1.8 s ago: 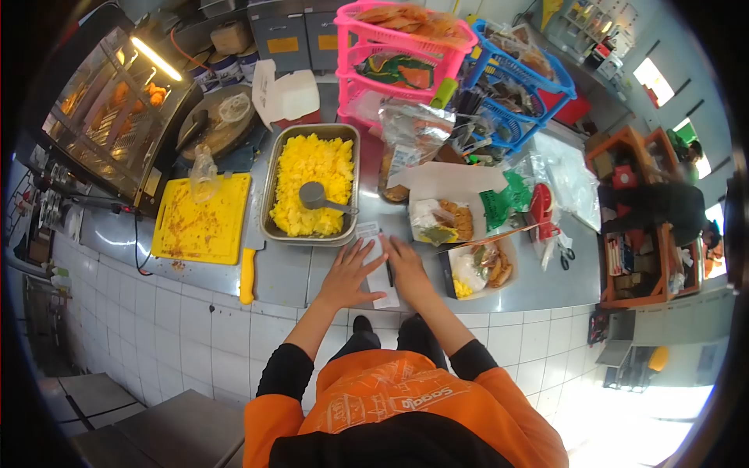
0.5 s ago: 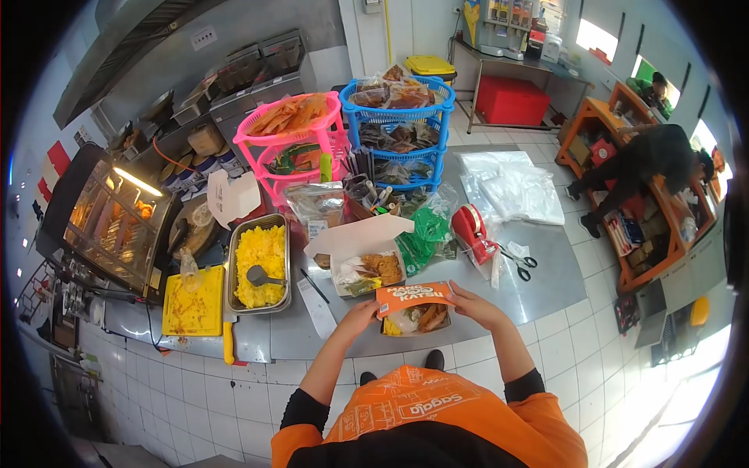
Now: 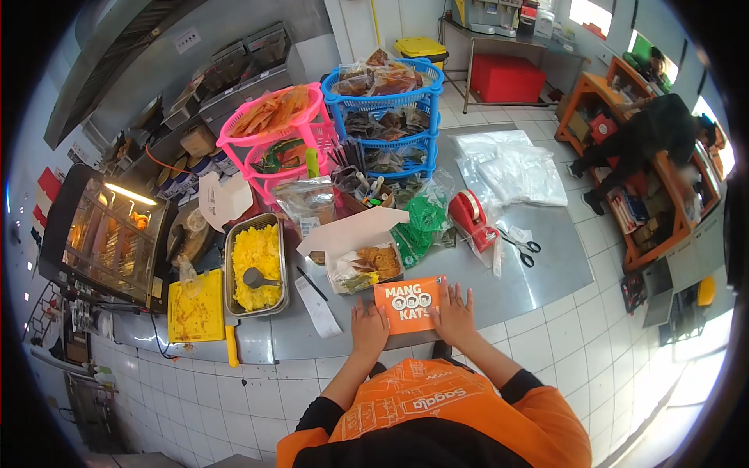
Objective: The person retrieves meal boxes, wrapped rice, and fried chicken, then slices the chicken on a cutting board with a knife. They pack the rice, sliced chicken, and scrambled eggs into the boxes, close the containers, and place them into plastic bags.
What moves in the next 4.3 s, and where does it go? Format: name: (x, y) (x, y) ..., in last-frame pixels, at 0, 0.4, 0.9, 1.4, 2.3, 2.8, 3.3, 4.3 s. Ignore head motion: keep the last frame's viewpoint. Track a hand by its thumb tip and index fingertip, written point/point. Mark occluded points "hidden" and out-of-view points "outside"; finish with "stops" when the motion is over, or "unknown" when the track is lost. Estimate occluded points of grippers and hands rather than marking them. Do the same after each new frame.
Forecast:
orange Mang Katsu meal box: (410, 305) (413, 308) (413, 313) (442, 291) (444, 273) (447, 282) stops
left hand: (384, 309)/(374, 298) (405, 336)/(406, 295) (400, 342)/(415, 318) (446, 310)/(449, 282) (454, 294)/(457, 266) (438, 278)/(431, 253) (337, 267)/(327, 254) (352, 280)/(333, 260)
right hand: (427, 311)/(443, 279) (434, 332)/(413, 304) (439, 337)/(417, 327) (492, 226)/(493, 225) (457, 289)/(457, 294) (485, 268)/(495, 270) (370, 263)/(390, 234) (373, 275)/(367, 247)

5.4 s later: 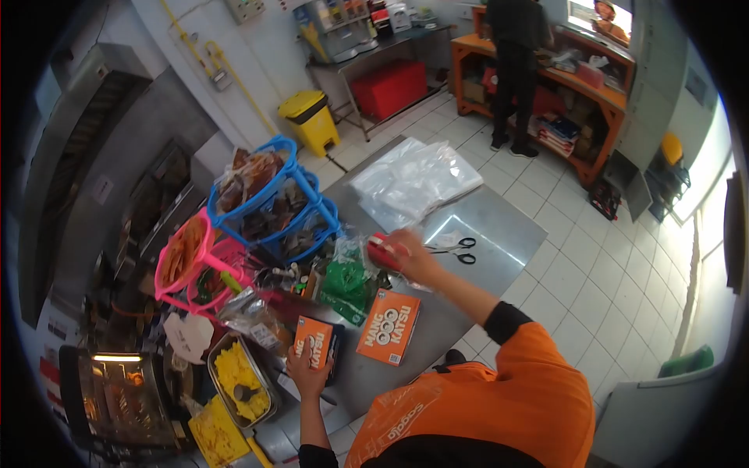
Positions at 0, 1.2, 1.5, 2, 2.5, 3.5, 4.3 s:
orange Mang Katsu meal box: (314, 347) (388, 308) (387, 310) (384, 315) stops
clear plastic carrier bag: hidden hidden hidden hidden (417, 177) (389, 133) (395, 363)
left hand: (333, 362)/(307, 337) (407, 328)/(389, 304) (408, 328)/(392, 303) (411, 314)/(385, 303) (409, 314)/(384, 301) (429, 312)/(405, 291) (388, 375)/(356, 358)
right hand: (391, 257)/(388, 249) (426, 276)/(426, 278) (412, 318)/(415, 319) (424, 275)/(429, 271) (424, 171)/(422, 165) (412, 161)/(415, 160) (410, 328)/(385, 342)

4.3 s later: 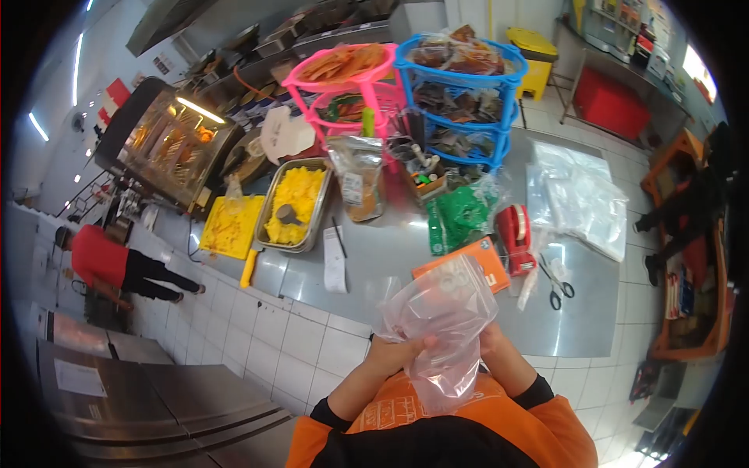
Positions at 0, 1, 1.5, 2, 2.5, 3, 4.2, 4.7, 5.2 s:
clear plastic carrier bag: (439, 328) (378, 338) (382, 296) (376, 313) (362, 320) (345, 334) (349, 332) (356, 326) (366, 313)
red tape dispenser: (516, 239) (516, 239) (516, 239) (516, 239) (518, 228) (520, 244) (525, 252) stops
left hand: (429, 337)/(418, 292) (312, 327)/(322, 331) (378, 349)/(381, 343) (308, 333)/(301, 321) (269, 333)/(269, 308) (261, 335)/(263, 313) (285, 347)/(286, 332) (307, 331)/(297, 317) (330, 309)/(320, 295)
right hand: (479, 313)/(446, 297) (431, 326)/(447, 331) (401, 320)/(392, 310) (457, 287)/(456, 281) (496, 255)/(505, 228) (517, 243)/(537, 211) (470, 221)/(478, 209) (472, 209)/(474, 206) (475, 174)/(473, 174)

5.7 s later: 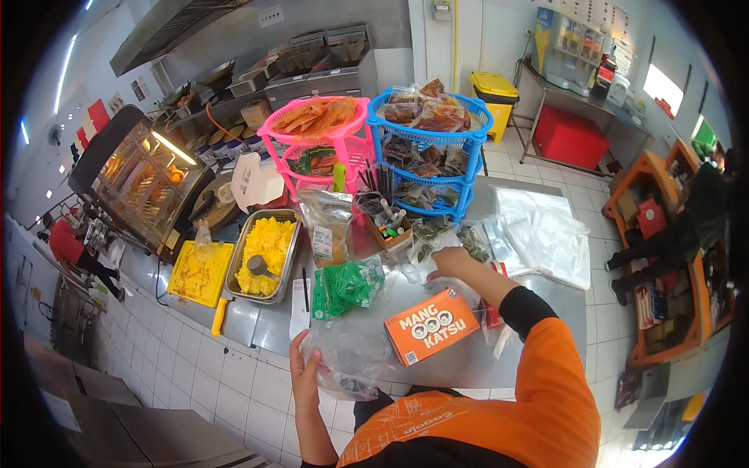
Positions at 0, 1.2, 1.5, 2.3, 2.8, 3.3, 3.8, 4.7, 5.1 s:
orange Mang Katsu meal box: (431, 326) (431, 326) (431, 326) (431, 326) (431, 326) (431, 326) (345, 319) (335, 337) (309, 345)
clear plastic carrier bag: (349, 357) (342, 363) (343, 362) (326, 355) (313, 339) (302, 327) (300, 330) (296, 329) (271, 336)
left hand: (319, 351)/(305, 333) (308, 363)/(299, 350) (308, 365)/(299, 350) (295, 337)/(295, 324) (283, 311)/(292, 312) (277, 331)/(268, 303) (271, 321)/(273, 311) (229, 318)/(248, 324) (224, 358)/(233, 353)
right hand: (433, 279)/(442, 261) (425, 268)/(439, 259) (430, 256)/(432, 253) (442, 249)/(444, 247) (349, 291)/(350, 290) (353, 352)/(325, 319) (343, 357)/(312, 302) (331, 349)/(305, 328) (335, 357)/(322, 337)

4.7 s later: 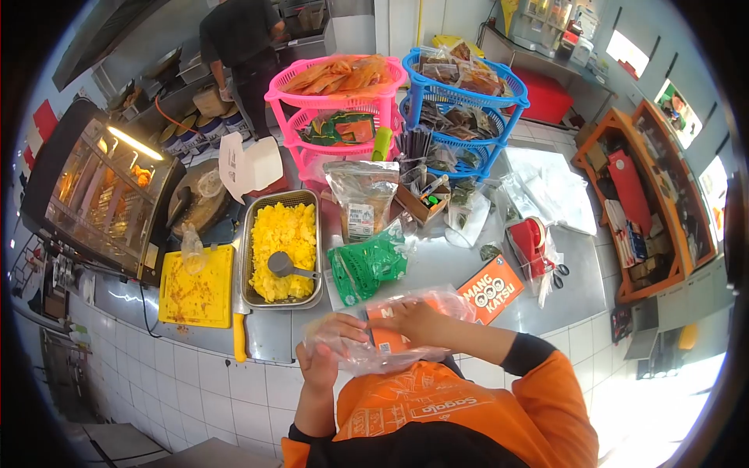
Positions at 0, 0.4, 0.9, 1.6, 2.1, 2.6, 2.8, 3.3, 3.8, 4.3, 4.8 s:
orange Mang Katsu meal box: (489, 291) (489, 291) (483, 293) (476, 349) (402, 344) (396, 349) (406, 348) (417, 337) (434, 330) (465, 346) (419, 341)
orange Mang Katsu meal box: (404, 325) (394, 343) (421, 338) (389, 345) hidden hidden hidden hidden hidden hidden hidden
clear plastic carrier bag: (386, 331) (375, 351) (409, 352) (379, 352) (378, 360) (375, 366) (402, 355) (414, 336) (430, 331) (440, 362) (417, 346)
left hand: (332, 354)/(356, 350) (352, 409)/(363, 398) (336, 383)/(338, 353) (339, 386)/(359, 324) (324, 429)/(357, 381) (319, 451)/(335, 417) (374, 406)/(382, 375) (447, 365)/(447, 360) (454, 362)/(455, 329) outside/(377, 446) (411, 363)/(401, 324)
right hand: (404, 340)/(372, 325) (435, 347)/(416, 330) (503, 313)/(480, 289) (445, 399)/(426, 317) (418, 370)/(374, 330) (458, 368)/(459, 345) (489, 377)/(497, 373) (485, 382)/(485, 376) (478, 388)/(487, 378) (521, 408)/(537, 393) (446, 355)/(447, 325)

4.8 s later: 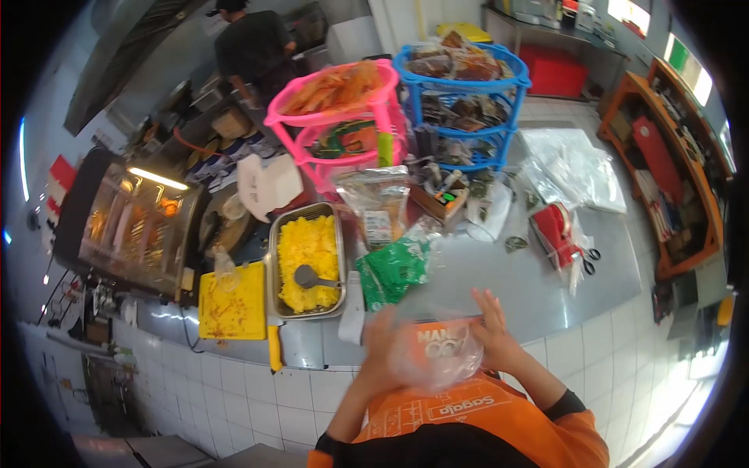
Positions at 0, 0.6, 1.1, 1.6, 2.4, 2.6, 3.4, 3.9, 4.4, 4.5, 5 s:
orange Mang Katsu meal box: (438, 344) (452, 348) (428, 331) (435, 346) (420, 257) (424, 296) (337, 344) (424, 325) stops
clear plastic carrier bag: (435, 349) (455, 363) (440, 336) (439, 339) (412, 247) (438, 293) (352, 358) (436, 329) (437, 343) stops
left hand: (428, 366)/(417, 329) (440, 390)/(442, 374) (457, 349)/(458, 306) (462, 342)/(465, 303) (359, 240)/(357, 207) (387, 281)/(383, 252) (329, 344)/(328, 330) (423, 323)/(427, 316) (417, 347)/(422, 335) stops
right hand: (467, 356)/(466, 325) (462, 365)/(462, 360) (443, 350)/(429, 337) (423, 347)/(399, 341) (451, 312)/(452, 285) (453, 304)/(458, 270) (430, 200)/(430, 197) (431, 184)/(429, 181) (443, 187)/(439, 186) (441, 190)/(441, 188) (436, 195)/(438, 191)

